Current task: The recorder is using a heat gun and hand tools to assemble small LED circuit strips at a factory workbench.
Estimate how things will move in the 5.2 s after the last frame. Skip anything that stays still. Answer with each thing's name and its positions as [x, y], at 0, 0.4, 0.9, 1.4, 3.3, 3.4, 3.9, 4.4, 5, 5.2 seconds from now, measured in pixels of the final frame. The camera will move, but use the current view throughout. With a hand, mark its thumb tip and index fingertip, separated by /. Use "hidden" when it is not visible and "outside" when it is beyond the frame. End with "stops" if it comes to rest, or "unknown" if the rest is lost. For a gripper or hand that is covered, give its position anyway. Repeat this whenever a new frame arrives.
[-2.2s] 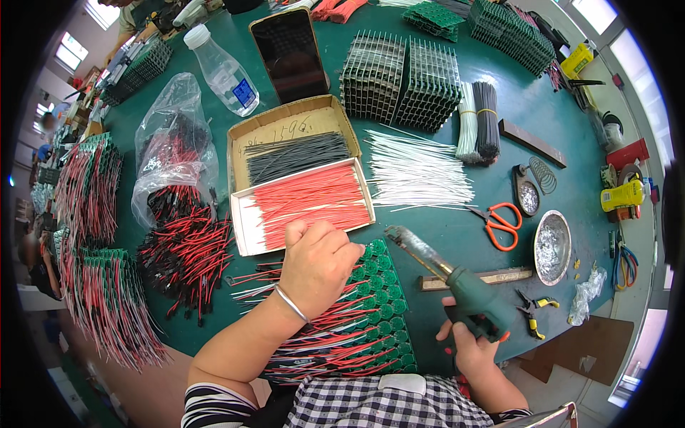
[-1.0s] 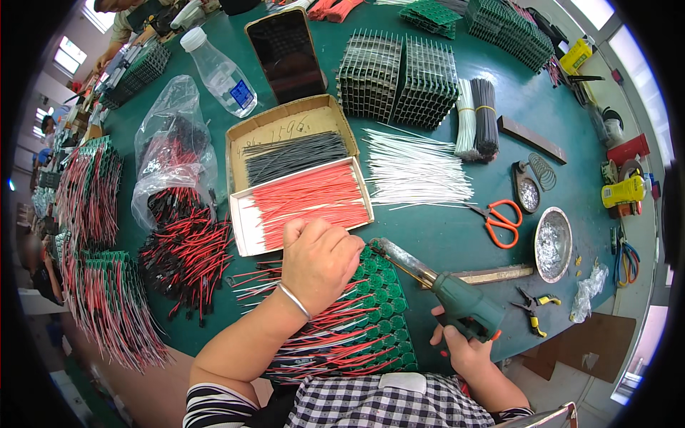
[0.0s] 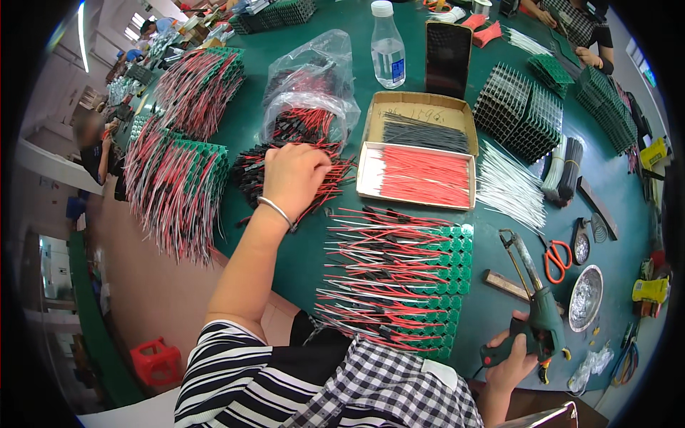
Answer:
green soldering gun: [543, 308] [537, 307] [524, 318] [505, 328] [494, 322] [494, 322] [530, 320] [535, 321] [531, 314] [531, 315]
red and black connector wire: hidden [325, 166] [440, 241] [449, 237] [451, 239] [452, 239] hidden hidden hidden hidden
left hand: [325, 170]/[325, 165] [316, 169]/[315, 164] [429, 247]/[436, 243] [436, 244]/[446, 242] [442, 246]/[447, 242] [443, 246]/[448, 243] [447, 248]/[452, 241] [334, 156]/[331, 154] [332, 134]/[329, 134] [322, 125]/[321, 127]
right hand: [522, 334]/[528, 314] [517, 335]/[525, 315] [505, 344]/[518, 320] [478, 352]/[488, 330] [477, 349]/[480, 328] [477, 349]/[481, 329] [502, 345]/[509, 324] [513, 347]/[519, 327] [510, 342]/[521, 321] [509, 342]/[521, 320]

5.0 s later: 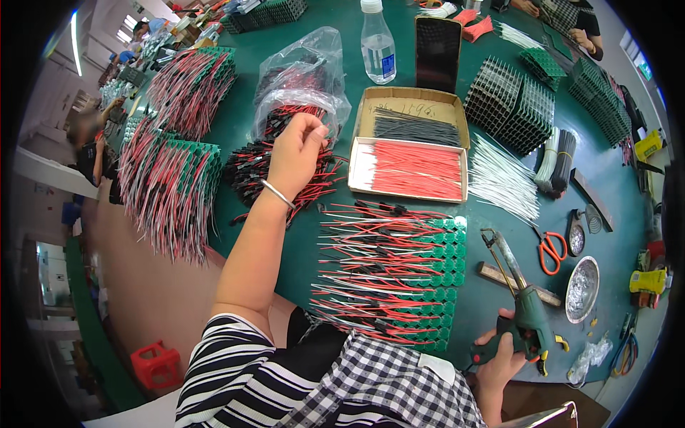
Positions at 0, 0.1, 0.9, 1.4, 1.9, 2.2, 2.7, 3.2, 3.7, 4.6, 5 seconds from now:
green soldering gun: [528, 305] [528, 307] [523, 320] [527, 326] [512, 328] [506, 329] [486, 337] [483, 333] [488, 335] [482, 329] [504, 341]
red and black connector wire: [322, 131] [320, 119] [400, 212] [454, 284] [433, 251] [447, 245] [444, 248] [444, 248] [444, 248] [443, 247] hidden
left hand: [324, 131]/[321, 130] [314, 121]/[313, 123] [434, 299]/[446, 279] [440, 279]/[446, 278] [424, 255]/[428, 249] [428, 255]/[440, 249] [430, 254]/[440, 251] [433, 254]/[440, 252] [433, 254]/[439, 253] [430, 255]/[441, 249] [431, 255]/[441, 248]
right hand: [507, 334]/[517, 312] [506, 334]/[517, 312] [499, 345]/[515, 320] [501, 350]/[515, 325] [489, 353]/[503, 326] [485, 354]/[495, 327] [463, 355]/[469, 340] [462, 352]/[464, 340] [465, 350]/[468, 339] [460, 352]/[465, 341] [472, 358]/[474, 343]

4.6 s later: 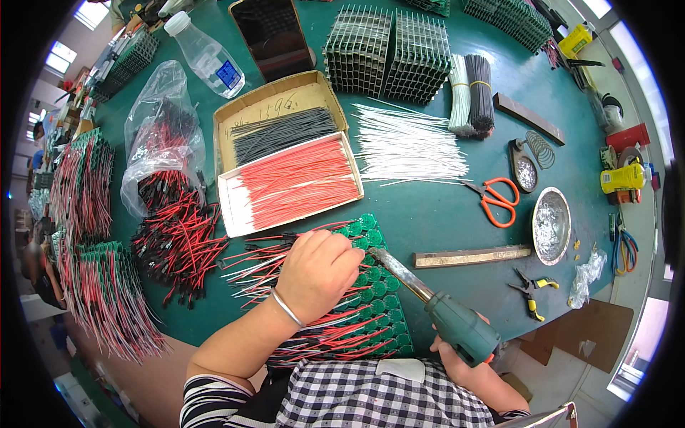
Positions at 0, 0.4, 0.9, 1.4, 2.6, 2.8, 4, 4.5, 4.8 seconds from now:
green soldering gun: [447, 314] [478, 317] [480, 327] [459, 335] [460, 328] [453, 328] [502, 318] [492, 320] [480, 326]
red and black connector wire: hidden hidden hidden hidden hidden hidden hidden [175, 213] [301, 258]
left hand: [352, 265]/[360, 256] [352, 265]/[358, 256] [344, 275]/[356, 261] [355, 278]/[365, 272] [363, 272]/[363, 270] [362, 271]/[362, 271] [183, 235]/[185, 231] [173, 222]/[173, 216] [299, 267]/[311, 261]
right hand: [433, 345]/[432, 333] [448, 346]/[444, 331] [457, 354]/[460, 328] [442, 357]/[441, 343] [442, 350]/[443, 338] [436, 352]/[436, 344] [480, 345]/[484, 315] [470, 348]/[477, 321] [454, 357]/[460, 327]

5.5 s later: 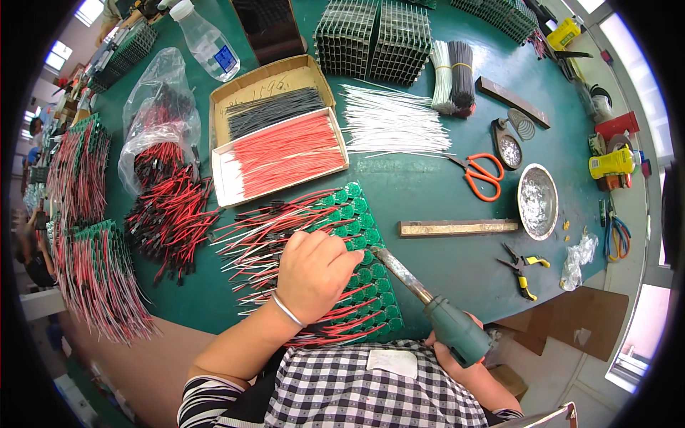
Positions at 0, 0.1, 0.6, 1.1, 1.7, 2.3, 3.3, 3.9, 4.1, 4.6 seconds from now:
green soldering gun: [445, 317] [445, 317] [445, 317] [446, 314] [455, 317] [489, 300] [481, 300] [451, 332] [443, 332] [439, 330]
red and black connector wire: hidden hidden hidden hidden hidden hidden [214, 180] [361, 269] stops
left hand: [347, 262]/[358, 258] [347, 262]/[358, 258] [347, 263]/[358, 258] [354, 256]/[353, 255] [352, 256]/[351, 254] [301, 237]/[299, 231] [214, 197]/[224, 189] [349, 281]/[359, 274] stops
right hand: [434, 339]/[430, 322] [431, 339]/[428, 324] [428, 339]/[424, 326] [429, 339]/[428, 325] [427, 342]/[427, 327] [464, 330]/[472, 294] [456, 329]/[458, 299] [437, 349]/[433, 340] [431, 349]/[428, 342] [431, 345]/[429, 339]

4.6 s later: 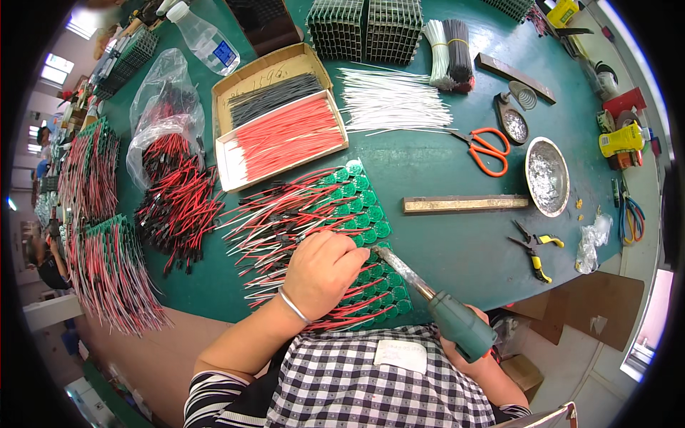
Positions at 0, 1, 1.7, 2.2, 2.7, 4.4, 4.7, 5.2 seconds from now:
green soldering gun: [449, 312] [450, 312] [495, 289] [467, 248] [462, 243] [480, 241] [480, 244] [480, 248]
left hand: [354, 262]/[364, 254] [359, 256]/[361, 251] [357, 252]/[359, 249] [337, 328]/[348, 312] [349, 318]/[361, 309] [356, 215]/[365, 186] [371, 216]/[383, 196] [373, 230]/[382, 208]
right hand: [441, 329]/[439, 322] [440, 332]/[438, 324] [470, 322]/[471, 284] [462, 288]/[448, 248] [456, 282]/[443, 244] [467, 275]/[462, 243] [465, 278]/[461, 244] [474, 277]/[460, 248]

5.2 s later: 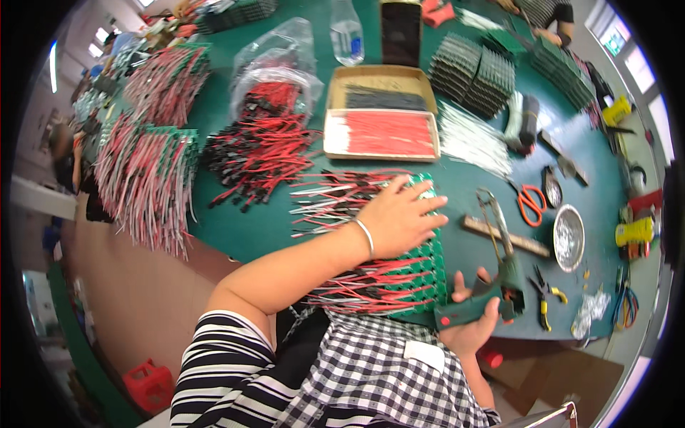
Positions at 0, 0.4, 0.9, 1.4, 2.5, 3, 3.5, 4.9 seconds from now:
green soldering gun: [508, 276] [530, 274] [528, 279] [530, 278] [527, 279] [531, 261] [469, 221] [533, 215]
green circuit board panel with wires: [385, 248] [386, 243] [386, 243] [386, 243] [386, 243] [386, 243] [384, 233] [399, 227]
thin black wire: hidden hidden hidden hidden [404, 94] [445, 264] [439, 297] [401, 178]
left hand: [429, 235]/[443, 219] [379, 148]/[383, 142] [402, 96]/[407, 96] [395, 98]/[401, 97] [395, 95]/[397, 95] [428, 260]/[440, 257] [426, 298]/[433, 292] [396, 187]/[401, 184]
right hand: [499, 298]/[491, 274] [518, 297]/[514, 274] [516, 301]/[516, 276] [518, 301]/[516, 274] [515, 302]/[512, 277] [511, 287]/[513, 260] [440, 263]/[455, 238] [522, 241]/[517, 223]

